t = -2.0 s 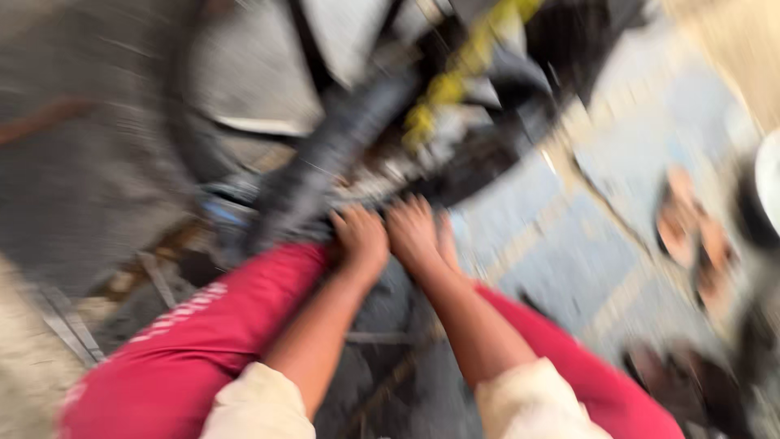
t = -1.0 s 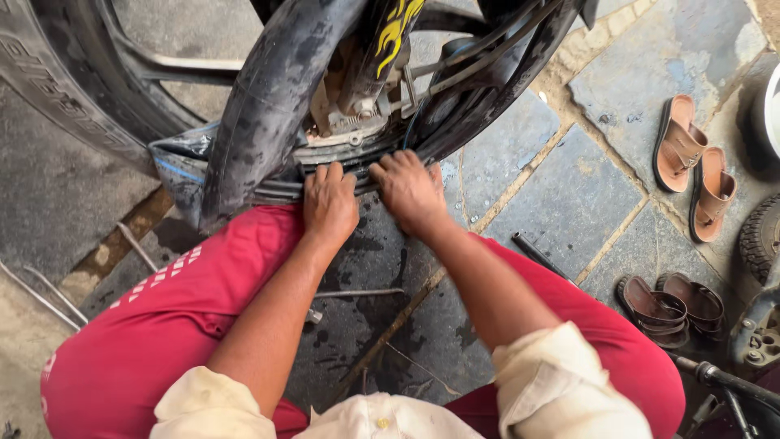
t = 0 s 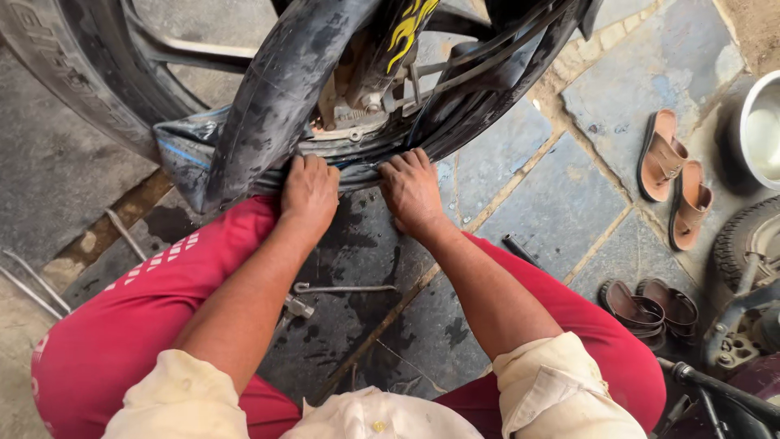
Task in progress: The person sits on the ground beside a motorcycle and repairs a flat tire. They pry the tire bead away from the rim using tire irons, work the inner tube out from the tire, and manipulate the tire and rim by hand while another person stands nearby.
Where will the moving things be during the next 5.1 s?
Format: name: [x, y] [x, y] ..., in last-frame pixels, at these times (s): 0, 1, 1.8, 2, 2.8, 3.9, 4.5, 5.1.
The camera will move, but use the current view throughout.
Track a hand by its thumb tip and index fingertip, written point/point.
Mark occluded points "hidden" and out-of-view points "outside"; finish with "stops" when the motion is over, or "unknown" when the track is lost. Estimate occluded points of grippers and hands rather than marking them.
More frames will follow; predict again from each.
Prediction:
black rubber inner tube: [278, 98] [272, 105] [271, 114] [272, 112] [277, 124] [275, 103] [284, 98] [278, 102]
motorcycle front wheel with black tire: [317, 104] [316, 112] [322, 114] [321, 109] [334, 116] [333, 95] stops
left hand: [332, 186]/[325, 177] [352, 181]/[355, 175] [358, 182]/[361, 179] [355, 186]/[359, 180] [357, 175]/[370, 164] [344, 112]/[348, 134] [329, 116]/[335, 132] [303, 130]/[321, 138]
right hand: [383, 185]/[382, 174] [386, 142]/[385, 137] [376, 118]/[369, 124] [385, 119]/[382, 133] [383, 95]/[373, 114] [380, 106]/[365, 122] [376, 118]/[361, 124] [384, 126]/[372, 125]

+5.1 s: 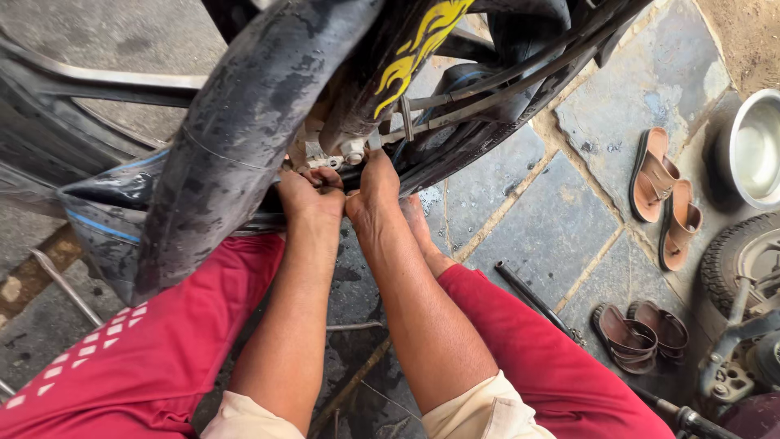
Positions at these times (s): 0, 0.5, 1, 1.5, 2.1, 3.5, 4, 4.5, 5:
black rubber inner tube: [238, 134] [244, 132] [201, 105] [230, 111] [262, 121] [176, 64] [160, 68] [217, 120] [365, 55]
motorcycle front wheel with black tire: [311, 122] [311, 122] [311, 122] [305, 116] [294, 132] [327, 100] stops
left hand: [274, 149]/[295, 158] [311, 156]/[320, 159] [277, 142]/[279, 130] [321, 201]/[322, 190] [338, 219]/[332, 220] [303, 153]/[300, 148] [305, 149]/[305, 141] [318, 185]/[320, 177] [84, 348]/[94, 338]
right hand: [367, 144]/[354, 143] [354, 148]/[339, 152] [346, 137]/[334, 136] [368, 122]/[337, 131] [363, 129]/[344, 133] [392, 173]/[366, 167] [363, 141]/[340, 149] [349, 117]/[332, 119] [395, 107]/[358, 111]

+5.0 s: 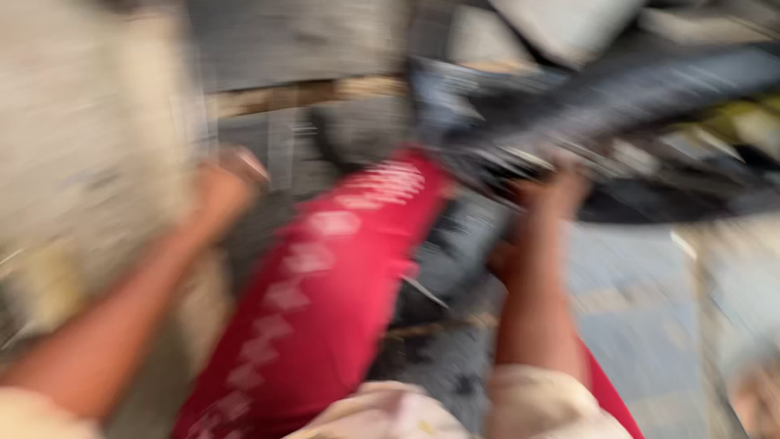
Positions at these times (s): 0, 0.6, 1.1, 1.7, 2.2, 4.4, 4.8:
black rubber inner tube: [585, 104] [560, 129] [563, 135] [562, 137] [565, 141] [461, 94] [450, 68]
left hand: [268, 167]/[273, 167] [104, 222]/[87, 209] [91, 231]/[81, 225] [86, 236]/[73, 230] [104, 239]/[96, 236] unknown
right hand: [577, 157]/[542, 141] [600, 149]/[571, 143] [598, 145]/[571, 133] [596, 140]/[566, 131] [597, 142]/[570, 131] [563, 145]/[528, 132] [556, 140]/[526, 129]

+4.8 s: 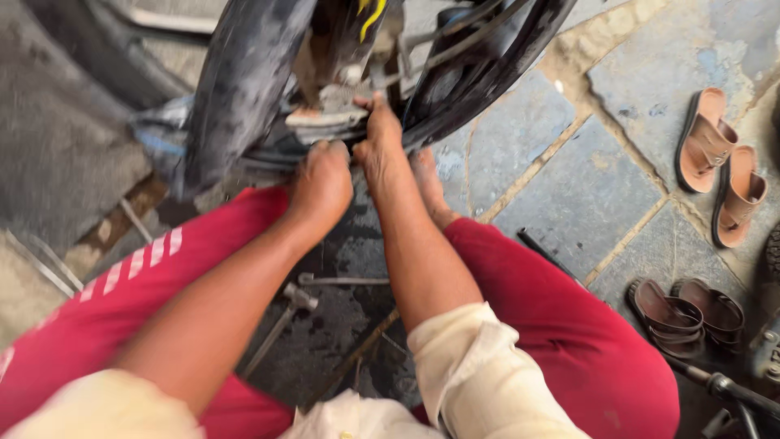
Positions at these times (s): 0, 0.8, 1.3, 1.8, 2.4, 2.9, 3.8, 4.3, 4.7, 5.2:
black rubber inner tube: [241, 85] [260, 55] [260, 61] [260, 65] [262, 68] [259, 68] [234, 81] [205, 66] [202, 52] [222, 50]
motorcycle front wheel with black tire: [317, 73] [317, 73] [317, 73] [317, 73] [317, 73] [317, 73] [309, 75] [298, 65] [288, 46] [288, 46]
left hand: [344, 156]/[346, 156] [349, 106]/[361, 98] [361, 108]/[366, 102] [365, 110]/[353, 108] [367, 109]/[348, 108] [359, 104]/[348, 108] [359, 151]/[358, 145] [360, 147]/[358, 143] [357, 121]/[354, 103] [366, 107]/[353, 93]
right hand: [381, 79]/[349, 89] [382, 83]/[351, 90] [382, 83]/[355, 90] [382, 80]/[353, 88] [386, 76]/[354, 79] [384, 77]/[354, 82] [373, 69]/[351, 86] [406, 74]/[372, 77] [397, 73]/[358, 79] [392, 78]/[362, 81]

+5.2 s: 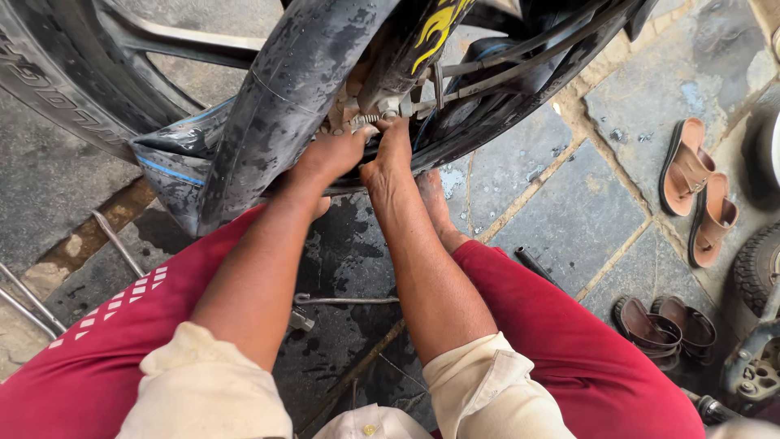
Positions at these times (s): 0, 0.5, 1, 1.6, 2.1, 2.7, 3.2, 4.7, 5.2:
black rubber inner tube: [286, 98] [281, 105] [277, 122] [277, 122] [277, 122] [277, 122] [277, 122] [277, 122] [129, 18]
motorcycle front wheel with black tire: [347, 85] [347, 85] [347, 85] [347, 85] [347, 85] [347, 85] [347, 85] [347, 85] [344, 61]
white paper slip: hidden hidden hidden hidden outside [239, 423] [311, 420] hidden hidden
left hand: [372, 122]/[356, 106] [370, 126]/[368, 109] [338, 232]/[335, 213] unknown
right hand: [399, 95]/[368, 95] [394, 90]/[368, 95] [368, 107]/[358, 115] [359, 165]/[361, 131] [368, 167]/[366, 139] [247, 409]/[211, 360] [311, 422]/[293, 354] [379, 204]/[389, 157] [339, 194]/[342, 154]

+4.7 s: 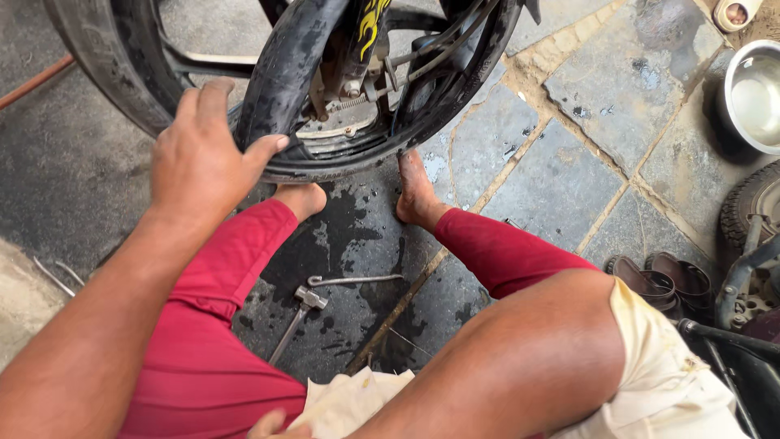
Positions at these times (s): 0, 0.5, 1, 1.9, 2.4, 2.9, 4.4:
black rubber inner tube: [280, 79] [179, 42] [164, 62] [144, 89] [125, 95] [134, 108] [167, 115]
left hand: [280, 146]/[226, 94] [140, 6]/outside unknown
right hand: [374, 192]/[378, 152] [340, 191]/[339, 156] [381, 179]/[380, 162] [326, 196]/[310, 157] [350, 188]/[343, 155] [340, 186]/[338, 165] [363, 182]/[352, 164]

